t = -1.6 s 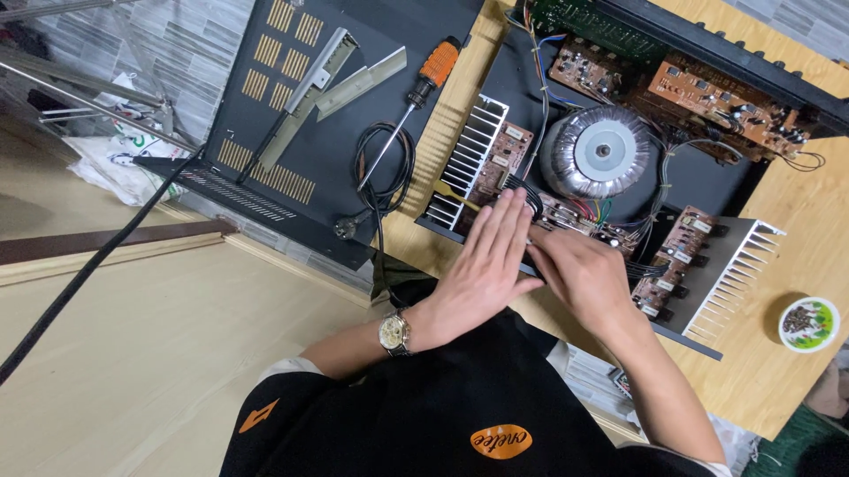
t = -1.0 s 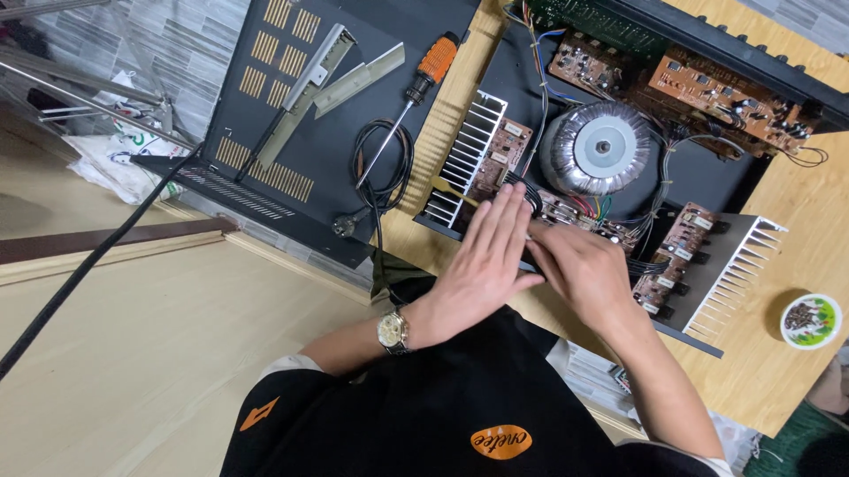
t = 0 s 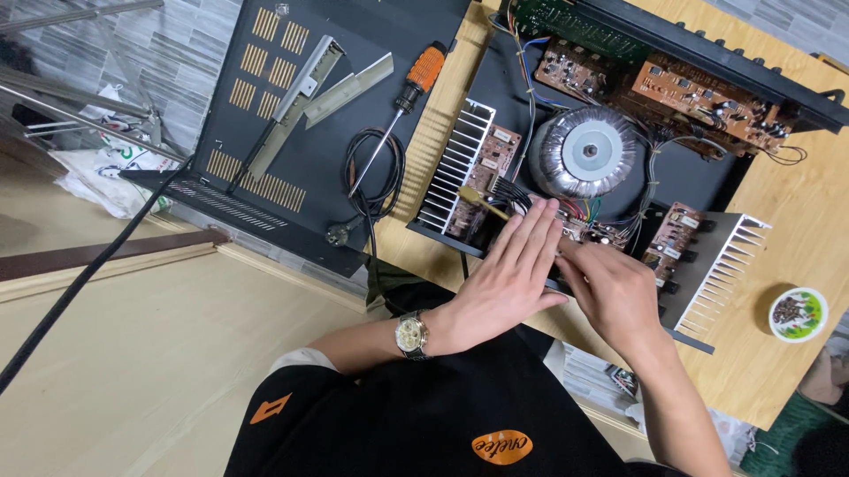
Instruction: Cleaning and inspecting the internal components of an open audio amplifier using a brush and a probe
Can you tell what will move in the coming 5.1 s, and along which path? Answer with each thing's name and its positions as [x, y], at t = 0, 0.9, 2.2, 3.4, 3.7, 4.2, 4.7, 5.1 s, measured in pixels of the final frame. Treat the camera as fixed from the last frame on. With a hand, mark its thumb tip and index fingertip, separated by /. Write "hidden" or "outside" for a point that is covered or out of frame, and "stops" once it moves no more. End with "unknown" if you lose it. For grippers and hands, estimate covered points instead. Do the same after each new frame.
white-handled toothbrush with yellowish head: [505, 217] [476, 194] [493, 189] [513, 189] [493, 175] [505, 179] [520, 175] [523, 172]
left hand: [564, 298]/[557, 220] [549, 276]/[529, 194] [563, 276]/[546, 189] [581, 280]/[562, 192] [568, 264]/[547, 178] [575, 268]/[558, 183] [590, 271]/[574, 182] [591, 263]/[571, 176]
right hand: [558, 256]/[553, 249] [534, 231]/[532, 225] [551, 229]/[546, 219] [569, 228]/[564, 220] [555, 215]/[551, 208] [565, 215]/[561, 211] [578, 218]/[573, 208] [581, 211]/[575, 208]

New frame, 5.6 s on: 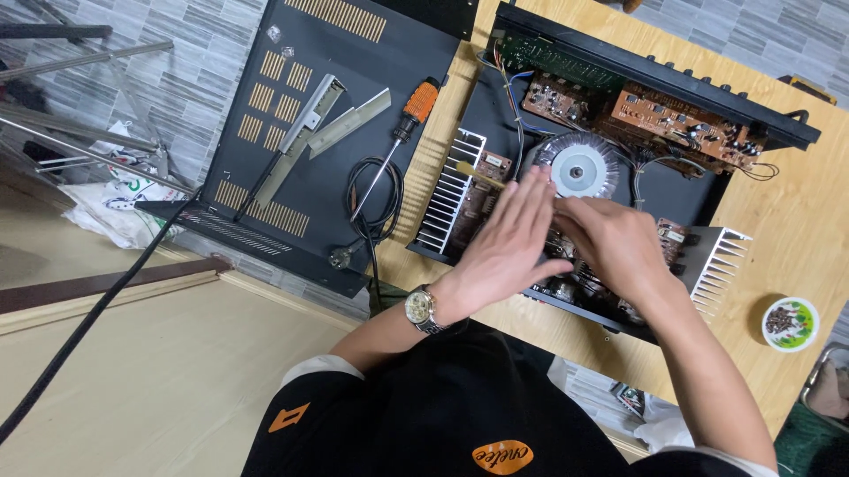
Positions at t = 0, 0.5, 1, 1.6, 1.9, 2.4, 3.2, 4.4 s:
white-handled toothbrush with yellowish head: [504, 187] [514, 179] [520, 179] [534, 177] [511, 166] [512, 161] [552, 160] [508, 202]
left hand: [572, 265]/[548, 189] [545, 244]/[537, 229] [544, 245]/[533, 235] [546, 245]/[533, 231] [545, 246]/[532, 232] [544, 246]/[532, 232] [546, 247]/[531, 235] [551, 273]/[541, 262]
right hand: [560, 220]/[559, 218] [556, 198]/[552, 195] [560, 197]/[559, 197] [566, 195]/[568, 195] [552, 185]/[550, 183] [552, 178]/[552, 178] [590, 184]/[596, 181] [555, 216]/[553, 215]

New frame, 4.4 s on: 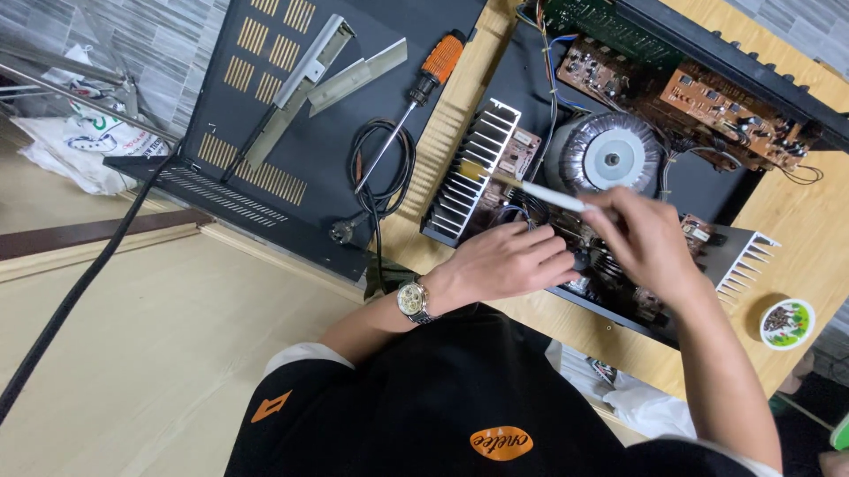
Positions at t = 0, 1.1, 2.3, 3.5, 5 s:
white-handled toothbrush with yellowish head: [535, 189] [535, 237] [510, 235] stops
left hand: [575, 273]/[565, 259] [594, 315]/[558, 297] [590, 327]/[558, 300] [592, 327]/[558, 301] [604, 329]/[569, 305]
right hand: [585, 211]/[582, 209] [571, 258]/[576, 262] [556, 268]/[570, 270] [560, 245]/[563, 242] [565, 260]/[565, 257]

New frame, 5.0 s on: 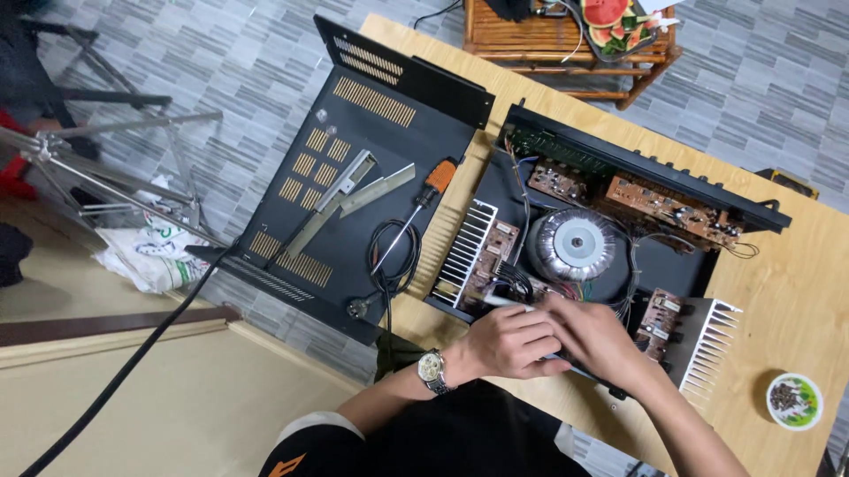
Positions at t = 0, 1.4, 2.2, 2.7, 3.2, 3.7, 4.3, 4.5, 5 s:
white-handled toothbrush with yellowish head: [499, 301] [679, 283] [700, 288] [668, 286] [669, 288] [682, 296] [667, 301] [655, 299] [656, 301]
left hand: [572, 367]/[544, 352] [668, 282]/[664, 282] [681, 284]/[687, 283] [649, 283]/[662, 282] [649, 281]/[666, 284] [647, 282]/[678, 291] [637, 291]/[662, 298] [627, 287]/[650, 292] [623, 287]/[654, 297]
right hand: [543, 320]/[545, 318] [747, 276]/[722, 279] [743, 277]/[722, 280] [734, 277]/[716, 282] stops

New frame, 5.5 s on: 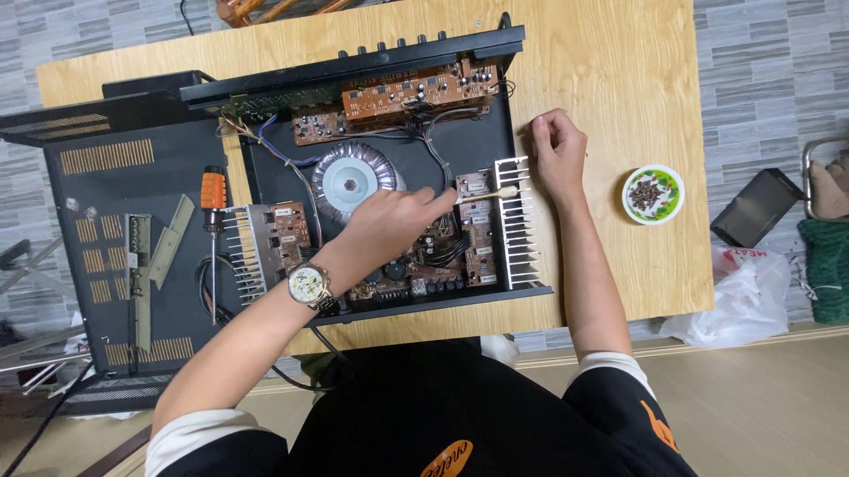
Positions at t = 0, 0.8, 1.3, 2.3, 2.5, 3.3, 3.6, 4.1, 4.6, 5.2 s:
white-handled toothbrush with yellowish head: [460, 200] [475, 194] [456, 198] [489, 202] [458, 210] [446, 221] [459, 210] [456, 221] [448, 208] [464, 236]
left hand: [425, 203]/[455, 194] [445, 199]/[467, 190] [420, 200]/[446, 194] [455, 207]/[478, 199] [429, 216]/[452, 208] [413, 226]/[440, 217] [424, 216]/[447, 207] [425, 232]/[442, 220] [418, 221]/[438, 215] [420, 227]/[446, 220]

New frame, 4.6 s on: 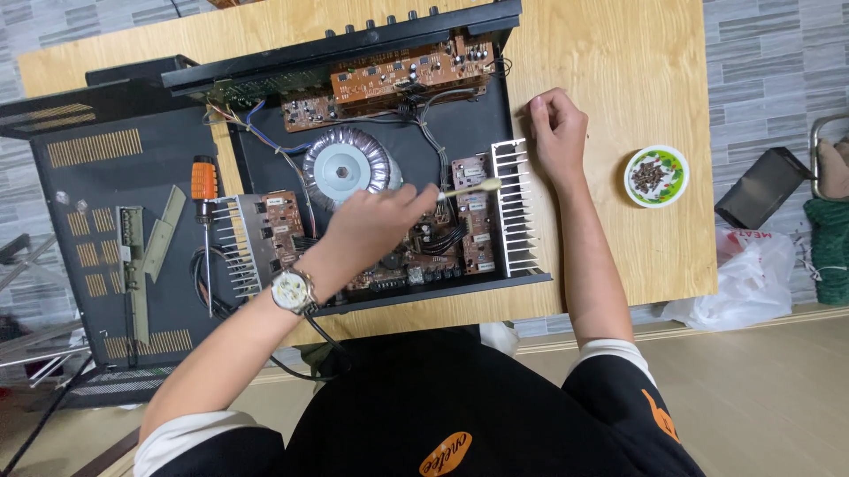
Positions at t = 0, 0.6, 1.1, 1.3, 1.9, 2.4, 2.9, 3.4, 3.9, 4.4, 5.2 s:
white-handled toothbrush with yellowish head: [444, 195] [461, 223] [448, 207] [473, 206] [482, 204] [486, 205] [478, 204] [476, 198] [485, 217] [461, 208] [482, 205]
left hand: [414, 209]/[435, 202] [416, 215]/[442, 207] [414, 212]/[436, 203] [437, 210]/[459, 202] [443, 209]/[465, 202] [453, 210]/[474, 200] [452, 214]/[467, 200] [445, 205]/[464, 196] [452, 214]/[467, 207] [431, 213]/[449, 203] [446, 210]/[469, 200]

